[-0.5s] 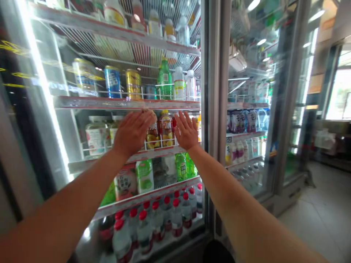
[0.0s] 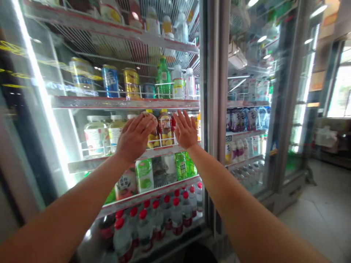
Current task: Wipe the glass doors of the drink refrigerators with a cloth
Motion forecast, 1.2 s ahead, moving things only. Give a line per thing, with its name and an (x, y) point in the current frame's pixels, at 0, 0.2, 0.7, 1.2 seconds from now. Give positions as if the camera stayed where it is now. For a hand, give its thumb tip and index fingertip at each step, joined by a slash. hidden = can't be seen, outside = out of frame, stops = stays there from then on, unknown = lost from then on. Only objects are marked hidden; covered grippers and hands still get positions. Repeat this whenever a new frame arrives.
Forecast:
crumpled pale patterned cloth: (149, 120) (163, 153) (163, 148) (161, 143)
left hand: (149, 134)/(158, 124) (158, 157)/(171, 158) (159, 155)/(173, 154) (161, 149)/(176, 143)

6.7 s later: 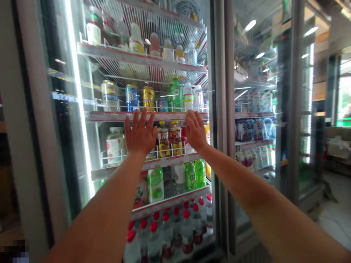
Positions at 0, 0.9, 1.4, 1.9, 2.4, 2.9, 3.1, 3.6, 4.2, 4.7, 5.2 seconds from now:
crumpled pale patterned cloth: (189, 117) (165, 129) (170, 122) (175, 117) (191, 118) (204, 120) (206, 121) (194, 115) (164, 123) (160, 125) (176, 123)
right hand: (189, 126)/(183, 119) (171, 130)/(162, 123) (173, 127)/(164, 119) (177, 125)/(169, 115) (191, 127)/(185, 116) (205, 125)/(204, 113) (206, 124)/(205, 113) (192, 121)/(189, 111) (166, 125)/(158, 116) (165, 129)/(155, 120) (179, 130)/(170, 121)

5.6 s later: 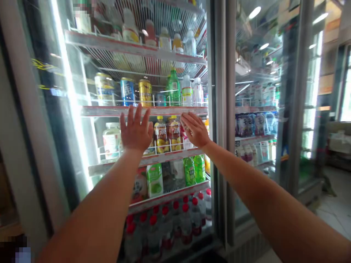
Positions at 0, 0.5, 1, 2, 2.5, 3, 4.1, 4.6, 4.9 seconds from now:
crumpled pale patterned cloth: (185, 121) (200, 118) (202, 112) (155, 114) (153, 119) (156, 128) (154, 104) (161, 119) (154, 111)
left hand: (153, 124)/(151, 108) (153, 124)/(151, 108) (153, 124)/(151, 108) (152, 125)/(150, 110) (155, 129)/(151, 111) (156, 133)/(157, 120) (156, 117)/(163, 107) (161, 130)/(170, 121) (157, 126)/(165, 115)
right hand: (187, 128)/(180, 118) (200, 124)/(197, 113) (201, 118)/(199, 105) (160, 116)/(149, 104) (156, 128)/(146, 109) (177, 134)/(174, 121) (180, 135)/(176, 122) stops

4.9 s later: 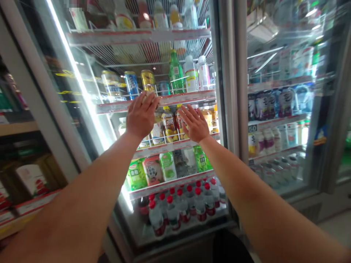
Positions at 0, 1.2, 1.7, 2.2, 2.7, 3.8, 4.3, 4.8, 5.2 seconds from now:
crumpled pale patterned cloth: (152, 101) (145, 102) (138, 99) (164, 110) (165, 124) (170, 124) (170, 121) (155, 106) (154, 103)
left hand: (158, 116)/(164, 103) (149, 116)/(155, 105) (147, 113)/(152, 100) (160, 120)/(170, 113) (158, 129)/(172, 126) (164, 131)/(176, 128) (164, 126)/(176, 123) (156, 117)/(164, 108) (155, 115)/(164, 105)

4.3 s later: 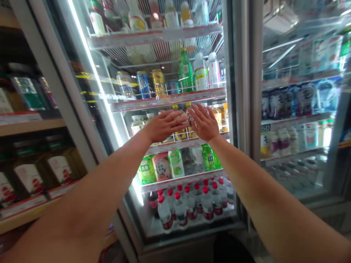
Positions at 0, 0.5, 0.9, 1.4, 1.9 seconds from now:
crumpled pale patterned cloth: (180, 118) (166, 103) (164, 100) (150, 110) (169, 140)
left hand: (173, 124)/(186, 120) (166, 114)/(174, 105) (165, 112)/(174, 103) (158, 125)/(167, 115) (159, 143)/(172, 137)

